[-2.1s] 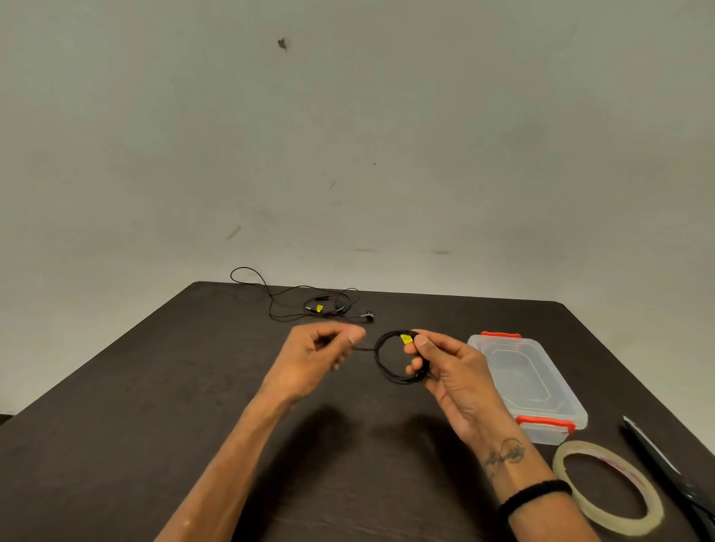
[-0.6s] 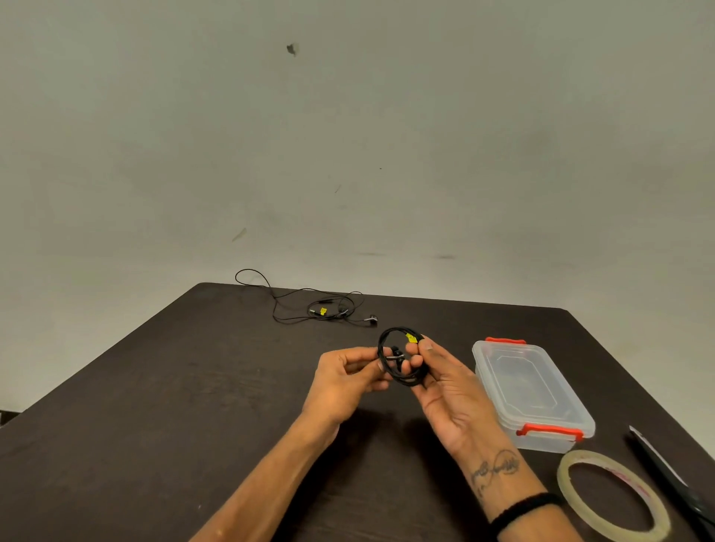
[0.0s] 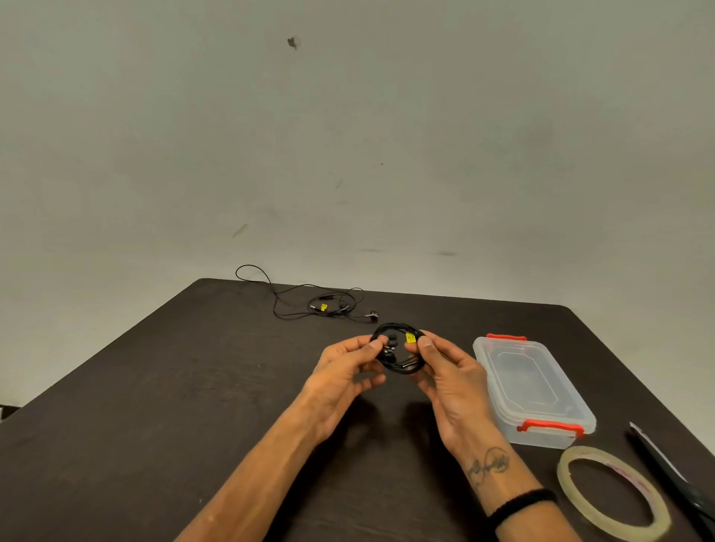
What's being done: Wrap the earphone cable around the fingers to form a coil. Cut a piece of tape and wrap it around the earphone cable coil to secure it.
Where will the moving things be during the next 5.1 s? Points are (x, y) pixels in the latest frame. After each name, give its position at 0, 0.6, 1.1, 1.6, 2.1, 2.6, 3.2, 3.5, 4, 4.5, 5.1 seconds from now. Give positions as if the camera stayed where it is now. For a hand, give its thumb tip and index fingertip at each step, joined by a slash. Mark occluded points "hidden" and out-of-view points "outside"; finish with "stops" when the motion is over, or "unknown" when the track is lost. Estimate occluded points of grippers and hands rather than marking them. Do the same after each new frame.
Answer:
black earphones with yellow tag: (398, 348) (390, 350) (372, 361) (246, 463) (236, 469) stops
roll of clear tape: (613, 493) (613, 493) (613, 493) (613, 493) (613, 493) (621, 500) (630, 510) (637, 521) outside stops
black-handled scissors: (679, 482) (679, 482) (679, 482) (679, 482) (679, 482) (679, 482) (679, 482) (679, 482) (679, 482) outside outside
left hand: (385, 346)/(393, 345) (375, 334)/(393, 341) (364, 373)/(364, 359) (249, 430)/(249, 424) (267, 381)/(273, 374) (498, 479)/(504, 464) (585, 504)/(560, 479) (578, 504)/(570, 496) (522, 493)/(518, 491) (527, 497)/(525, 482) (527, 496)/(531, 485)
right hand: (420, 342)/(418, 333) (413, 348)/(413, 338) (395, 354)/(395, 349) (285, 438)/(290, 464) (342, 444)/(348, 461) (525, 471)/(524, 486) (629, 541)/(609, 501) outside/(620, 517) outside/(685, 522) outside outside

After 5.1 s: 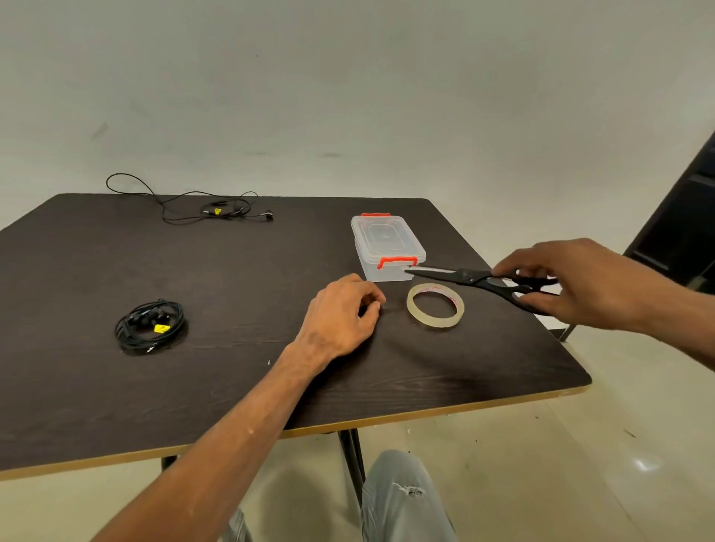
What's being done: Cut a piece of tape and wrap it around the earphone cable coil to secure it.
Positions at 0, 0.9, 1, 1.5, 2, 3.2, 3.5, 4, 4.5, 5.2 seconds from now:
black-handled scissors: (480, 279) (462, 291) (456, 293) (451, 301) (457, 317) (413, 337) stops
small piece of clear tape: hidden hidden hidden hidden hidden (377, 284) (349, 302) (273, 304) (200, 305) (159, 315)
left hand: (379, 300)/(383, 296) (376, 300)/(380, 295) (377, 299)/(381, 294) (377, 299)/(381, 295) (373, 299)/(378, 296) (371, 292)/(371, 287) (348, 312)/(347, 298) (291, 333)/(297, 336) (136, 343)/(132, 311) (155, 340)/(153, 325)
right hand: (516, 302)/(493, 278) (488, 304)/(460, 269) (477, 303)/(450, 269) (472, 306)/(450, 280) (480, 328)/(463, 309) (405, 329)/(402, 302) (363, 307)/(362, 278) (314, 327)/(311, 300) (205, 305)/(210, 286) (174, 317)/(160, 302)

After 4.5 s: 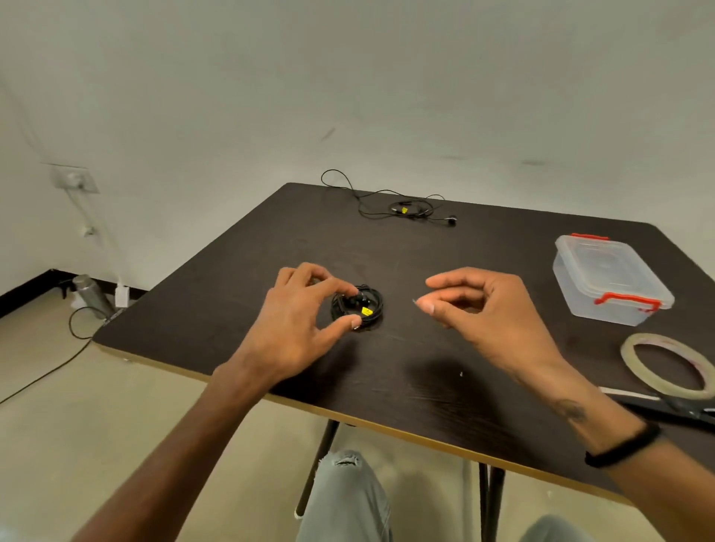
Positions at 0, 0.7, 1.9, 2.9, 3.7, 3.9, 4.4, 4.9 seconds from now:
black earphones with yellow tag: (357, 306) (356, 306) (369, 304) (504, 301) (527, 318) (529, 321) (532, 321) (541, 317)
small piece of clear tape: (417, 302) (369, 299) hidden (532, 254) (560, 271) (560, 273) (575, 266) (566, 271)
left hand: (358, 320)/(355, 291) (362, 320)/(361, 306) (361, 296)/(359, 284) (520, 277)/(510, 257) (536, 296)/(556, 255) (541, 294)/(547, 257) (547, 293)/(550, 267) (556, 280)/(564, 257)
right hand: (423, 303)/(428, 286) (380, 304)/(372, 288) (377, 320)/(367, 295) (541, 277)/(538, 238) (567, 297)/(565, 257) (568, 298)/(567, 261) (570, 281)/(587, 258) (581, 290)/(597, 273)

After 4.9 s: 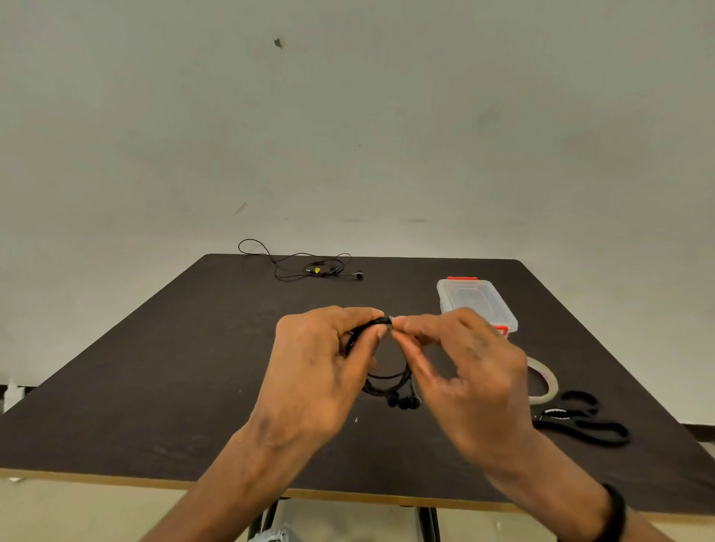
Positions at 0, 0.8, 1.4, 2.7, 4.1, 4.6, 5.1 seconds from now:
black earphones with yellow tag: (383, 360) (390, 365) (399, 369) (397, 378) (397, 400) (399, 400) (399, 393)
small piece of clear tape: (390, 321) (398, 331) (402, 330) (398, 336) (395, 362) (401, 358) (395, 356)
left hand: (382, 329)/(388, 310) (388, 334)/(392, 323) (399, 338)/(405, 327) (401, 356)/(402, 317) (391, 371)/(385, 354) (399, 357)/(399, 354) (403, 363)/(403, 342)
right hand: (403, 334)/(411, 320) (421, 326)/(426, 303) (405, 340)/(405, 331) (414, 365)/(414, 344) (409, 382)/(413, 368) (411, 374)/(416, 359) (412, 369)/(412, 350)

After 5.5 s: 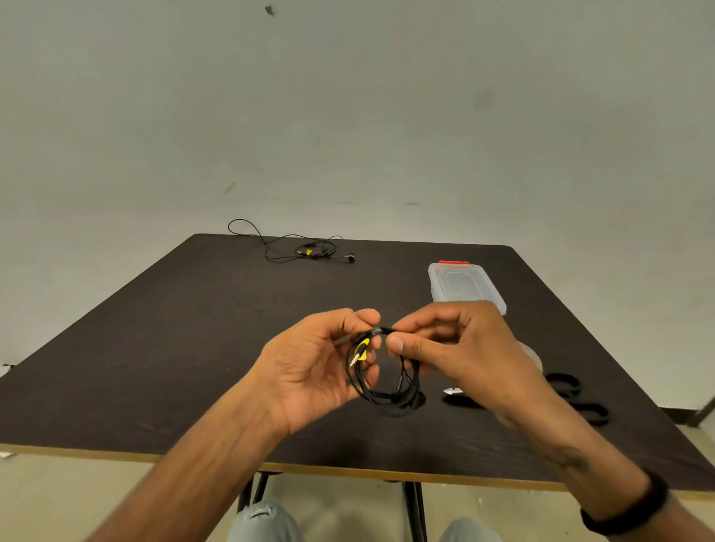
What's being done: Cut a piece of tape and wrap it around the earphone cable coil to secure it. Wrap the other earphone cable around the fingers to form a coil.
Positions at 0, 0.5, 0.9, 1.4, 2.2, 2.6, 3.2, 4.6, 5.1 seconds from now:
black earphones with yellow tag: (384, 370) (248, 367) (204, 380) (197, 376) stops
black earphones with yellow tag: (307, 248) (307, 248) (307, 248) (307, 248) (307, 248) (309, 261) (348, 265) (329, 310) (340, 298)
small piece of clear tape: (377, 332) (247, 336) (200, 356) stops
left hand: (375, 335)/(384, 322) (207, 322)/(224, 326) (181, 353)/(180, 345) (289, 318)/(294, 311) (303, 262)/(292, 251) (320, 271)/(321, 275) (338, 275)/(337, 270) (299, 287)/(299, 287) (337, 264)/(341, 264)
right hand: (395, 343)/(395, 333) (257, 344)/(262, 347) (203, 345)/(219, 353) (297, 314)/(293, 316) (332, 266)/(329, 253) (329, 261)/(328, 268) (375, 243)/(379, 234) (350, 275)/(347, 266) (345, 268)/(338, 260)

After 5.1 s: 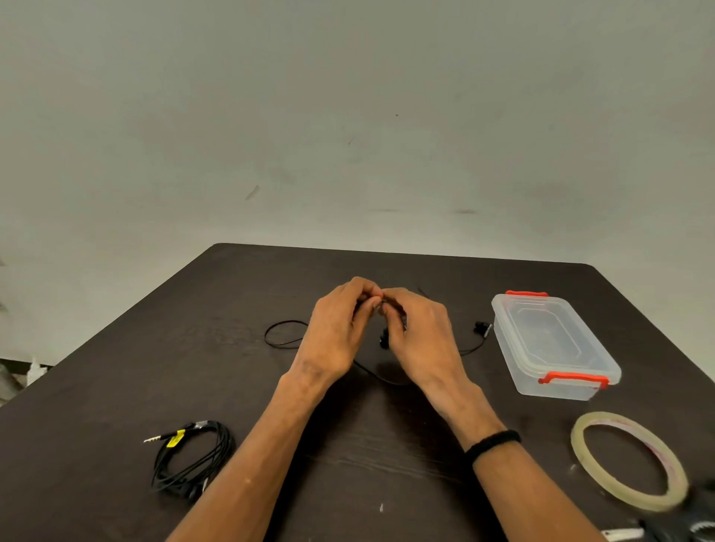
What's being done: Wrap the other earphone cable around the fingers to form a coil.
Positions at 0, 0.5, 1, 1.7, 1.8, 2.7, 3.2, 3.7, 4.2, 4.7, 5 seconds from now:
black earphones with yellow tag: (377, 341) (380, 333) (380, 332) (389, 329) (397, 320) (405, 347) (427, 350) (391, 369) (404, 330) (391, 355) (388, 343)
left hand: (375, 299)/(379, 298) (356, 279)/(353, 292) (368, 279)/(370, 295) (358, 269)/(363, 288) (344, 263)/(349, 280) (377, 288)/(376, 290) (351, 279)/(351, 285) (370, 301)/(360, 305) (357, 280)/(352, 294) (375, 284)/(367, 292) (343, 273)/(330, 293)
right hand: (385, 304)/(375, 291) (430, 300)/(411, 289) (405, 282)/(392, 273) (414, 248)/(409, 280) (456, 230)/(451, 258) (399, 272)/(391, 276) (414, 302)/(398, 285) (355, 323)/(364, 316) (444, 280)/(443, 278) (399, 284)/(389, 274) (454, 275)/(446, 266)

